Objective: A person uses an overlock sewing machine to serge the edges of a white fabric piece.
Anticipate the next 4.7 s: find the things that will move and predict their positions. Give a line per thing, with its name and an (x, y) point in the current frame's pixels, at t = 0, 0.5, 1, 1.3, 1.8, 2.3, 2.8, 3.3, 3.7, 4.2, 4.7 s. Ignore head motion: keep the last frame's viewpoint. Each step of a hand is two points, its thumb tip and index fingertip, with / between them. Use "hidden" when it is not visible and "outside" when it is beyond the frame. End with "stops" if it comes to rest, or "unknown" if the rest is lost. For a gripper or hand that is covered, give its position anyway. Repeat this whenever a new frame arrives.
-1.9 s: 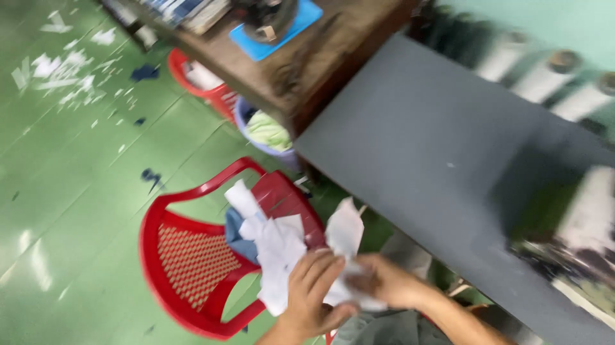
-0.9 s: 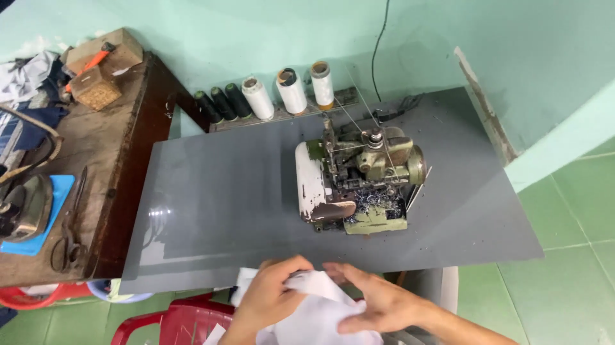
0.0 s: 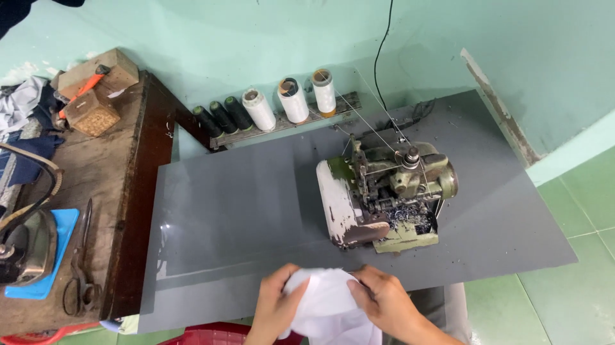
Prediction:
white fabric piece: (329, 305) (326, 302) (351, 309) (352, 266) (340, 259) (340, 255) (339, 254) (338, 254) (338, 253) (342, 251) (346, 261)
left hand: (307, 284)/(304, 288) (304, 272)/(303, 267) (342, 287)/(340, 279) (365, 248)/(357, 238) (380, 280)/(372, 236) (387, 266)/(375, 230) (389, 261)/(374, 227) (390, 260)/(373, 226) (379, 259)/(360, 226) (369, 253)/(357, 219) (317, 288)/(302, 284)
right hand: (352, 284)/(356, 288) outside/(400, 336) (361, 298)/(376, 306) (368, 241)/(367, 260) (379, 291)/(378, 298) (381, 293)/(387, 305) (382, 291)/(395, 301) (384, 287)/(398, 297) (385, 284)/(409, 290) (383, 282)/(408, 288) (391, 304)/(392, 306)

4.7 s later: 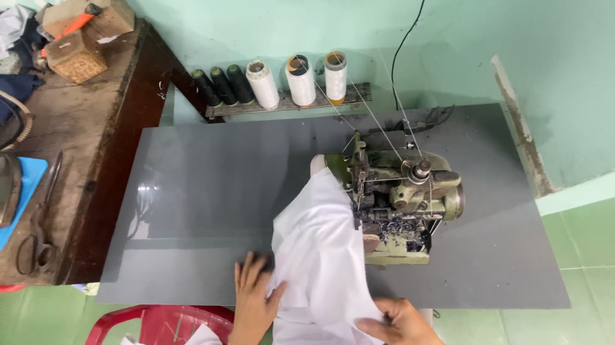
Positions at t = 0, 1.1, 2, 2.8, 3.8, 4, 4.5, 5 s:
white fabric piece: (322, 264) (314, 264) (321, 256) (320, 249) (278, 261) (280, 251) (280, 241) (271, 237)
left hand: (285, 285)/(270, 277) (337, 266)/(341, 226) (328, 228)/(338, 201) (328, 197)/(339, 177) (190, 211)/(183, 206) (273, 240)/(270, 217) (369, 293)/(366, 248) (353, 277)/(362, 236)
right hand: (360, 321)/(360, 323) (369, 336)/outside (366, 316)/(365, 327) (359, 290)/(361, 300) (338, 328)/(340, 337) (342, 327)/(336, 332) (342, 327)/(337, 325) (306, 306)/(306, 305)

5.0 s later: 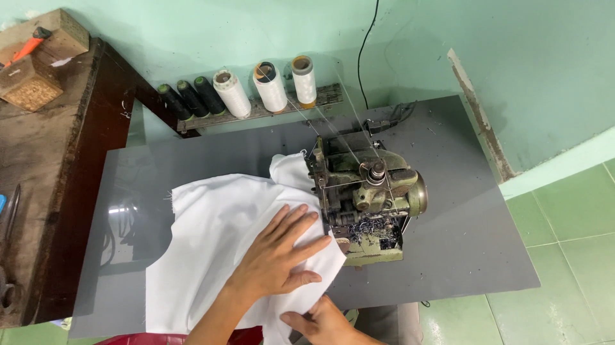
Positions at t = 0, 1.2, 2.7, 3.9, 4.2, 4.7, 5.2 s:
white fabric piece: (240, 249) (234, 247) (234, 254) (238, 255) (237, 255) (255, 256) (243, 267)
left hand: (321, 281)/(329, 239) (311, 289)/(323, 243) (319, 296)/(305, 241) (347, 280)/(334, 238) (338, 283)/(330, 237) (228, 261)/(223, 260) (226, 231)/(209, 209)
right hand: (284, 314)/(284, 313) (271, 297)/(278, 312) (316, 337)/(320, 341) (329, 312)/(358, 317) (325, 312)/(342, 322) (330, 310)/(333, 318) (327, 309)/(332, 320)

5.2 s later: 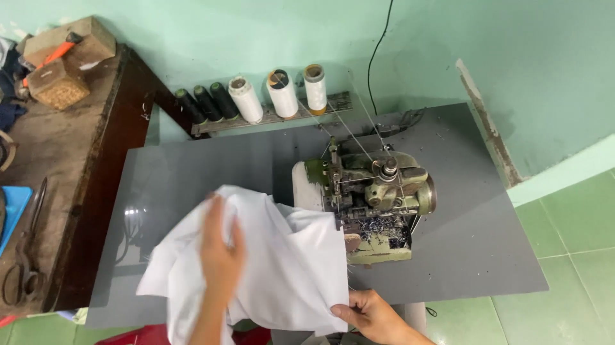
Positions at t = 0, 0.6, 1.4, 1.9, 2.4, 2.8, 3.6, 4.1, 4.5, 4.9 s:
white fabric piece: (255, 264) (246, 259) (249, 254) (249, 251) (249, 249) (252, 253) (266, 253) (264, 250) stops
left hand: (239, 228)/(224, 206) (337, 280)/(330, 239) (318, 245)/(327, 213) (313, 226)/(325, 199) (310, 208)/(323, 187) (288, 206)/(294, 181) (200, 222)/(209, 212) (333, 281)/(331, 245) (327, 269)/(330, 231) (321, 253)/(328, 218)
right hand: (335, 309)/(339, 320) (335, 309)/(351, 319) (335, 298)/(341, 312) (333, 294)/(339, 310) (336, 294)/(342, 308) (335, 299)/(344, 312) (335, 309)/(332, 315) (337, 309)/(344, 318) (335, 305)/(337, 315) (334, 302)/(335, 313)

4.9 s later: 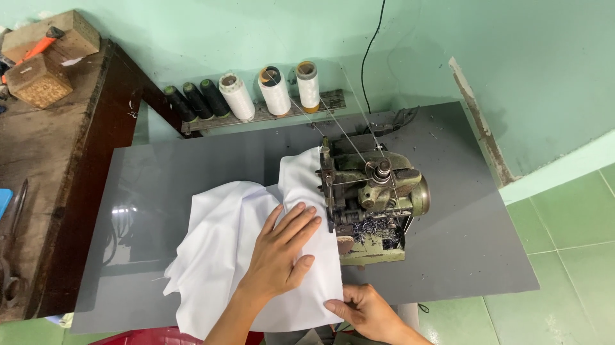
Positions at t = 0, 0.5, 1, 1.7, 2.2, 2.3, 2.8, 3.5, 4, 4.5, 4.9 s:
white fabric piece: (255, 249) (254, 249) (255, 248) (253, 243) (252, 237) (251, 238) (253, 235) (250, 233) (243, 231) (246, 229) (241, 246)
left hand: (313, 256)/(320, 220) (312, 232)/(319, 204) (311, 218)/(313, 192) (315, 266)/(322, 225) (316, 245)/(319, 210) (315, 241)/(319, 207) (320, 268)/(322, 226) (317, 297)/(328, 252) (310, 275)/(325, 233) (311, 250)/(321, 220) (312, 270)/(309, 227)
right hand: (327, 304)/(328, 315) (325, 307)/(336, 317) (325, 304)/(345, 315) (325, 295)/(330, 307) (324, 288)/(323, 294) (323, 285)/(324, 294) (321, 275)/(318, 286) (315, 283)/(311, 286) (310, 286)/(306, 287) (275, 273)/(273, 272) (293, 309)/(292, 314)

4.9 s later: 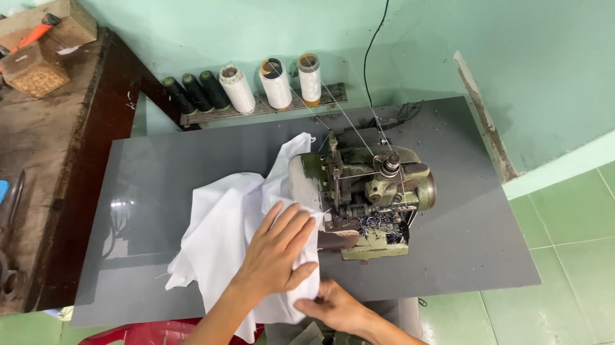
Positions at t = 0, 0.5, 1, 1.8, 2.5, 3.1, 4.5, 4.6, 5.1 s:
white fabric piece: (245, 240) (257, 245) (257, 245) (257, 246) (257, 247) (263, 244) (250, 246) stops
left hand: (318, 264)/(314, 221) (343, 298)/(329, 248) (354, 280)/(340, 234) (333, 270)/(327, 224) (320, 239)/(323, 204) (232, 230)/(204, 217) (339, 286)/(340, 240) (339, 284)/(340, 237) (253, 228)/(242, 202)
right hand: (296, 303)/(295, 308) (325, 327)/(340, 336) (323, 319)/(351, 321) (322, 313)/(323, 320) (316, 302)/(332, 316) (311, 310)/(330, 318) (318, 307)/(334, 318) (318, 305)/(341, 316) (317, 309)/(335, 316)

